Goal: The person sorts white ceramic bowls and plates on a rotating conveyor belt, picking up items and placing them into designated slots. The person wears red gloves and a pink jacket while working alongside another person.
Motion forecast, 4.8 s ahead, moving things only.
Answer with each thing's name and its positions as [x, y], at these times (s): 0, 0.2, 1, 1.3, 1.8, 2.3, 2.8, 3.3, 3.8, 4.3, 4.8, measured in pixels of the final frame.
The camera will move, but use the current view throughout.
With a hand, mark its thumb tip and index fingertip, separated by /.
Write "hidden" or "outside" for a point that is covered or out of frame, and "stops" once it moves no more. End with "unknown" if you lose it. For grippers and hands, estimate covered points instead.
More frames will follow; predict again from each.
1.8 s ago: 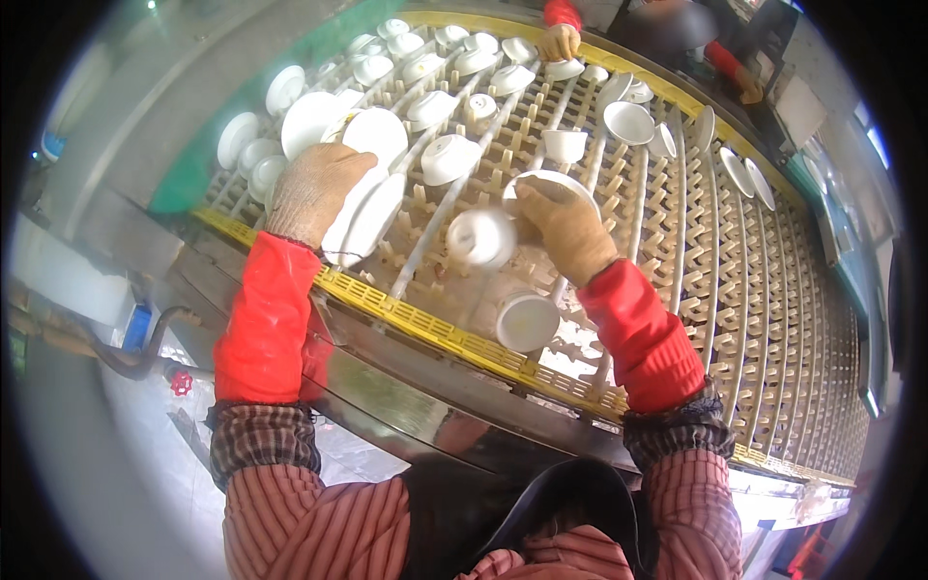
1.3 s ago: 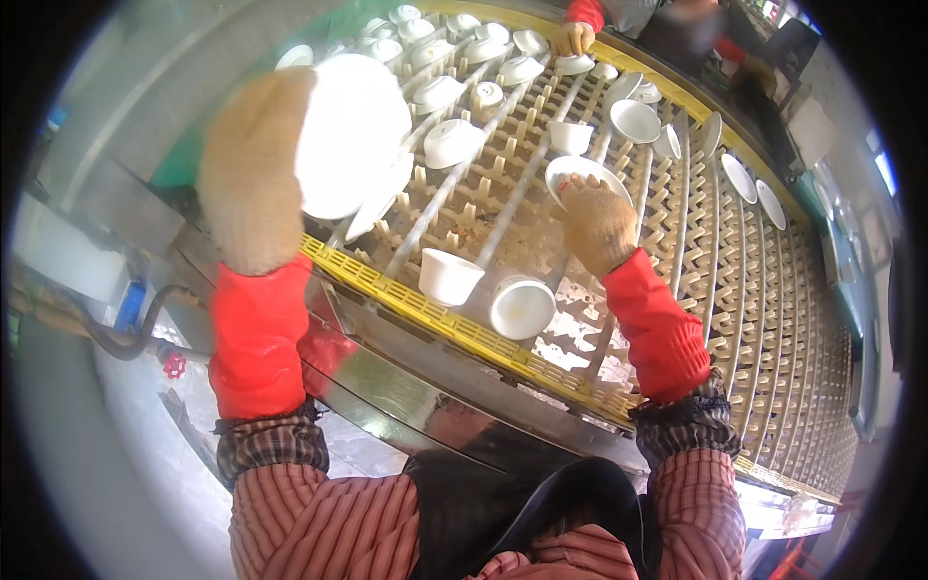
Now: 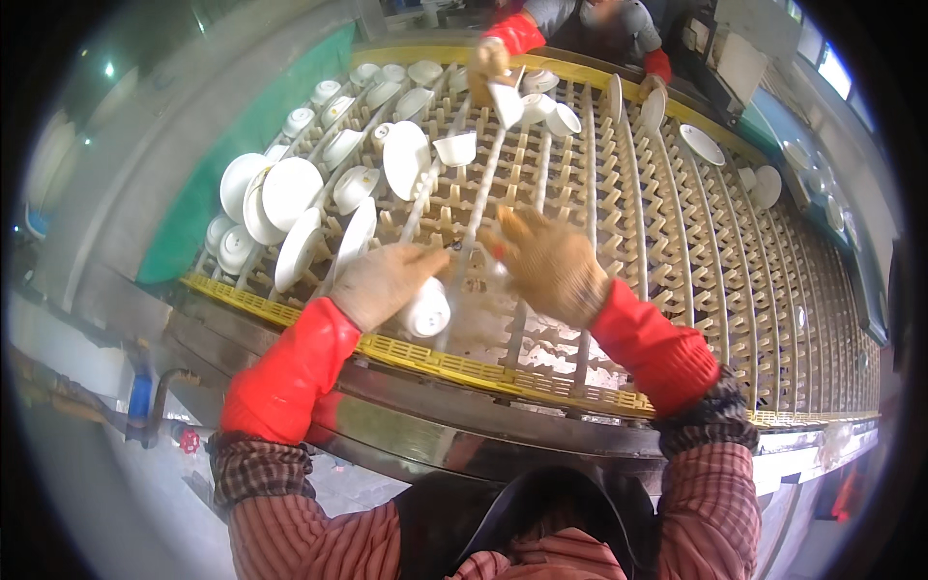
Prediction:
small white cup: [496, 265] [520, 279] [520, 279] [520, 279] hidden hidden hidden hidden hidden hidden hidden
small white cup: [455, 148] [455, 148] [446, 210] [472, 217] [472, 217] hidden hidden hidden hidden hidden hidden
crumpled clear plastic wrap: hidden hidden hidden hidden hidden [857, 452] [852, 442] [846, 461] [826, 483] hidden hidden
left hand: [431, 273]/[428, 269] [453, 260]/[441, 253] [466, 191]/[465, 191] [543, 284]/[532, 231] [507, 250]/[504, 226] [481, 241]/[487, 209] [606, 303]/[601, 277] [701, 335]/[703, 319] [661, 308]/[649, 297] [683, 308]/[664, 291] [715, 324]/[705, 308]
right hand: [515, 266]/[494, 229] [582, 330]/[566, 306] [634, 345]/[635, 320] [655, 353]/[659, 326] [667, 339]/[667, 318] [724, 310]/[750, 268] [839, 434]/[844, 437] [845, 474]/[849, 487] [829, 484]/[824, 486] [851, 457]/[859, 460] [823, 340]/[830, 331]

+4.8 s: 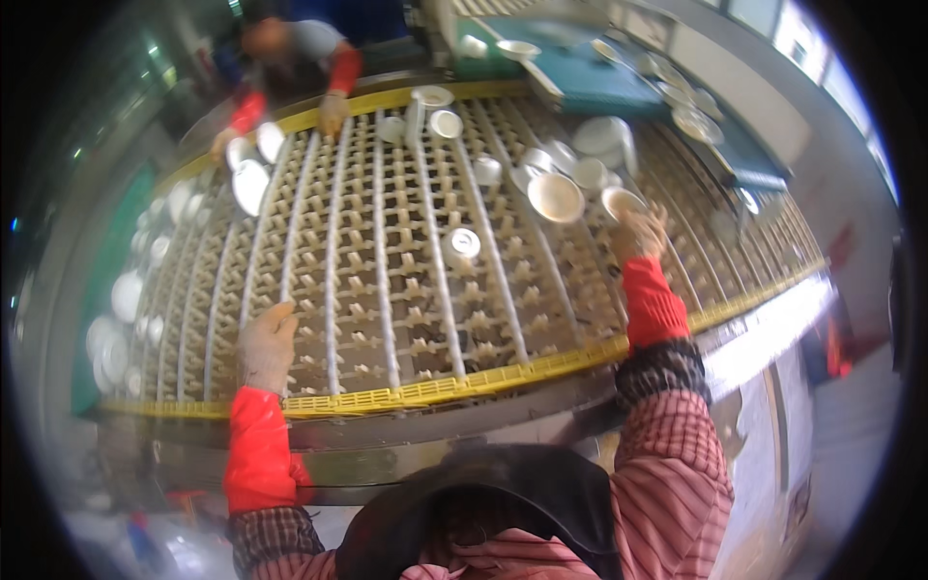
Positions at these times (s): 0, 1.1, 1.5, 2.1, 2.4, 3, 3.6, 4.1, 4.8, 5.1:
white ceramic bowl: [624, 204] [297, 274] stops
white ceramic bowl: [555, 197] [523, 185] [487, 214] [342, 279] stops
shallow white bowl: hidden hidden hidden hidden hidden [532, 181] [387, 257] stops
left hand: [291, 319]/[286, 308] [388, 332]/[373, 319] [391, 321]/[378, 313] [400, 323]/[375, 332] [401, 324]/[383, 330] [394, 327]/[374, 338] [397, 336]/[365, 338] [403, 332]/[365, 334] [420, 323]/[410, 321] [440, 324]/[414, 315]
right hand: [612, 229]/[621, 211] [524, 205]/[532, 177] [499, 191]/[481, 191] [503, 189]/[516, 155] [512, 166]/[514, 143] [528, 165]/[509, 154] [537, 197]/[552, 155] [536, 196]/[546, 143] [537, 182]/[542, 149] [536, 203]/[544, 169]

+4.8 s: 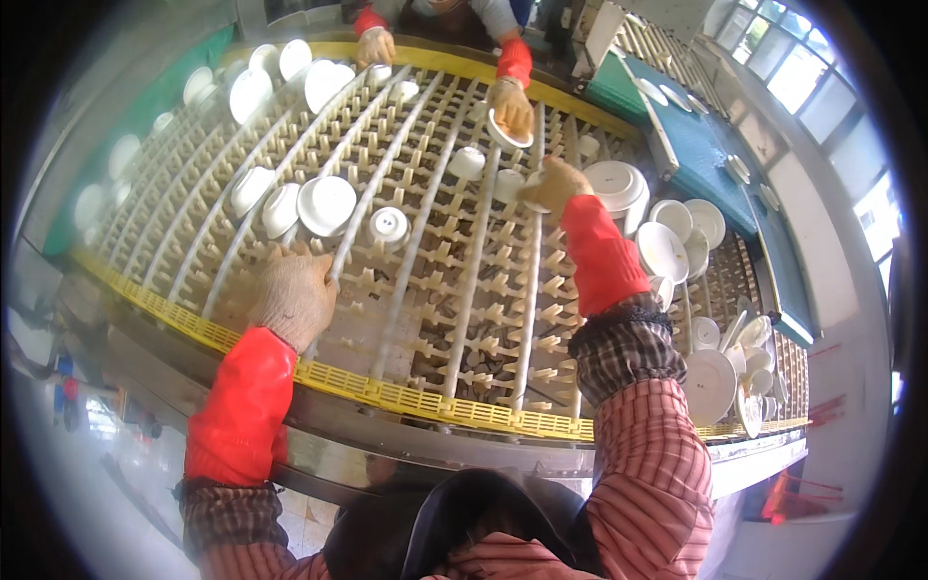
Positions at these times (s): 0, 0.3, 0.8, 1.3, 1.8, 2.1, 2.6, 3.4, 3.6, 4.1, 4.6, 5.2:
small white cup: [536, 191] [527, 195] [450, 219] stops
small white cup: hidden hidden [578, 218] [564, 234] [503, 289] stops
white plate with food stain: hidden hidden hidden hidden [641, 234] [643, 234] [676, 245] [441, 254] [274, 252] [298, 289] stops
white ceramic plate: hidden hidden hidden hidden hidden hidden hidden [662, 256] [647, 247] [648, 277] [575, 330] [373, 269]
white ceramic plate: [706, 387] [706, 387] [706, 387] [706, 387] [706, 387] [706, 387] [706, 387] [706, 387] [706, 387] [706, 387] [706, 387] [686, 379]
left hand: [329, 279]/[322, 273] [348, 288]/[329, 269] [358, 290]/[327, 278] [375, 291]/[346, 278] [379, 285]/[354, 269] [371, 289]/[349, 277] [445, 280]/[427, 274] [415, 247]/[397, 229] [270, 242]/[245, 239] [489, 266]/[442, 239] [559, 312]/[543, 285] [361, 241]/[303, 227]
right hand: [521, 191]/[544, 161] [509, 211]/[536, 182] [490, 198]/[516, 168] [578, 209]/[567, 201] [629, 255]/[658, 225] [632, 251]/[653, 221] [679, 257]/[678, 240] [659, 277]/[670, 256] [657, 273]/[659, 256] [644, 300]/[652, 293] [609, 369]/[599, 354] [699, 362]/[709, 338]

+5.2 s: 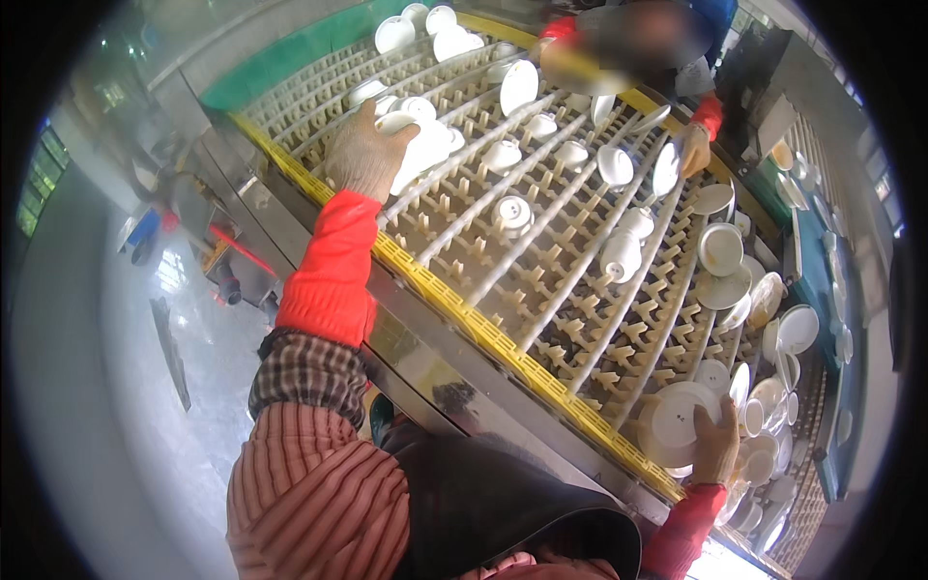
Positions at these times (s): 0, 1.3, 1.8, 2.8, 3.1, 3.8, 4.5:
white ceramic plate: [679, 423] [415, 179] [447, 204] stops
white ceramic plate: hidden [734, 379] [634, 364] [586, 160] [592, 163] stops
white ceramic plate: hidden [687, 435] [687, 435] [687, 435] [675, 446] [677, 431] [550, 241]
white ceramic bowl: hidden hidden hidden hidden [755, 451] [744, 433] [804, 354]
left hand: [415, 129]/[382, 109] [421, 159]/[393, 140] [642, 328]/[631, 337] [568, 192]/[551, 178] [676, 421]/[696, 377] [685, 419]/[681, 391] [594, 240]/[572, 202]
right hand: [700, 411]/[724, 394] [718, 379]/[731, 374] [620, 397]/[625, 364] [680, 422]/[716, 390] [693, 420]/[702, 402] [751, 451]/[763, 443] [783, 355]/[805, 326]

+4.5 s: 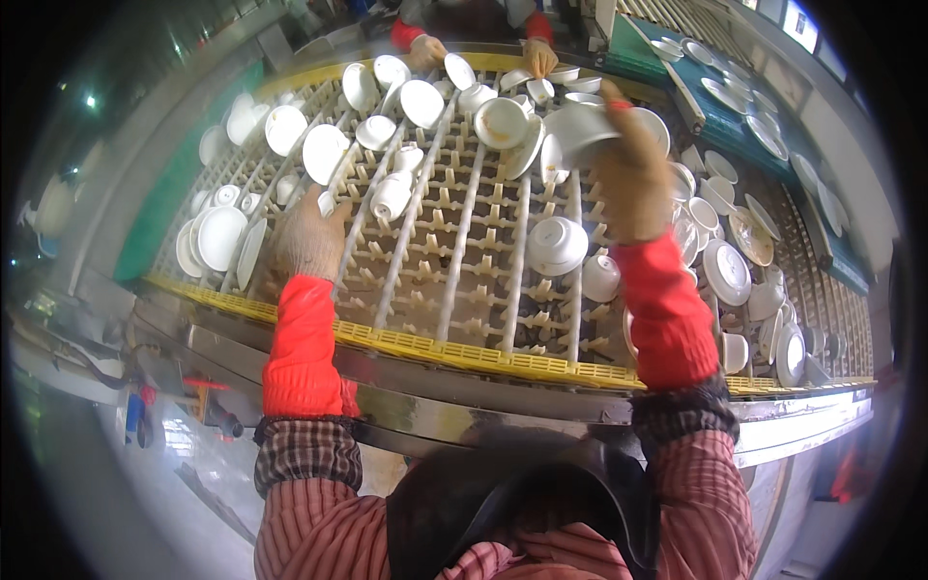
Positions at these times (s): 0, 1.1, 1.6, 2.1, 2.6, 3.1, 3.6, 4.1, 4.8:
white ceramic plate: [297, 232] [323, 229] stops
white ceramic bowl: [583, 130] [561, 242] stops
white ceramic plate: [525, 148] [526, 157] [562, 272] [491, 187] [360, 168] [414, 170] stops
clear plastic film: hidden [683, 238] [683, 238] [671, 229] [837, 338] [816, 356] hidden hidden hidden
left hand: [343, 205]/[316, 192] [536, 164]/[515, 175] [565, 270]/[527, 292] [462, 192]/[444, 185] [368, 158]/[336, 170] [534, 223]/[532, 182] [389, 190]/[398, 174] [374, 196]/[374, 186] [388, 185]/[380, 178]
right hand: [586, 156]/[592, 110] [580, 244]/[598, 208] [571, 247]/[567, 235] [665, 215]/[657, 213] [859, 337]/[857, 328] [829, 377]/[830, 371] [679, 272]/[684, 217] [660, 270]/[671, 211] [676, 262]/[684, 257]

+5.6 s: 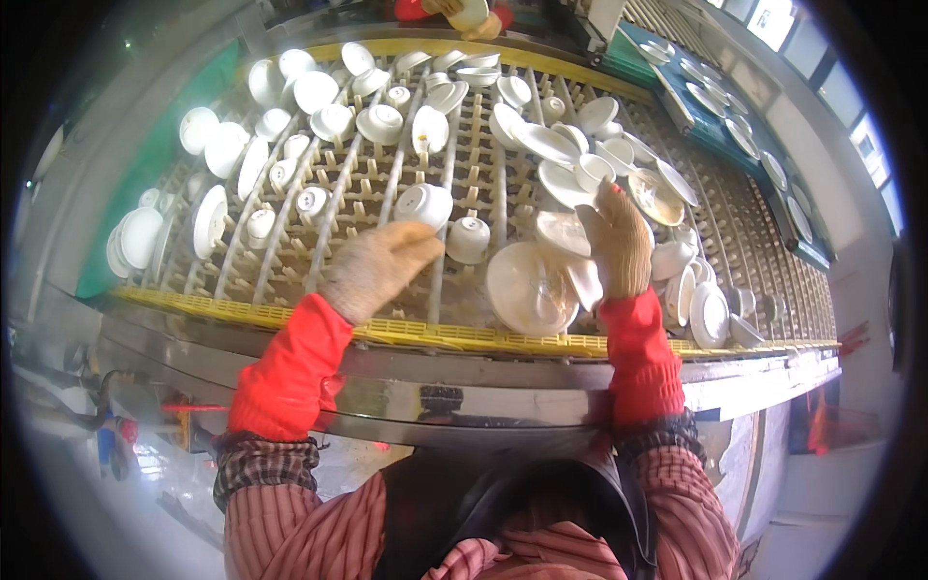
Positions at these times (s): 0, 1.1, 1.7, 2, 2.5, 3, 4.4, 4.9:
white plate with orange sauce: [568, 233] [524, 209] [538, 199] [538, 200] [529, 232] [562, 246] [428, 120] hidden
crumpled clear plastic scrap: hidden hidden hidden hidden hidden hidden [676, 210] [738, 250]
left hand: [429, 247]/[415, 229] [492, 188]/[475, 199] [525, 197]/[501, 195] [513, 193]/[513, 176] [487, 212]/[496, 199] [523, 248]/[540, 224] [423, 151]/[400, 130] [425, 189]/[406, 149]
right hand: [572, 208]/[586, 192] [509, 208]/[501, 142] [543, 165]/[535, 143] [539, 206]/[537, 184] [546, 263]/[540, 251] [562, 271]/[545, 236] [686, 200]/[678, 183] [746, 241]/[743, 231]

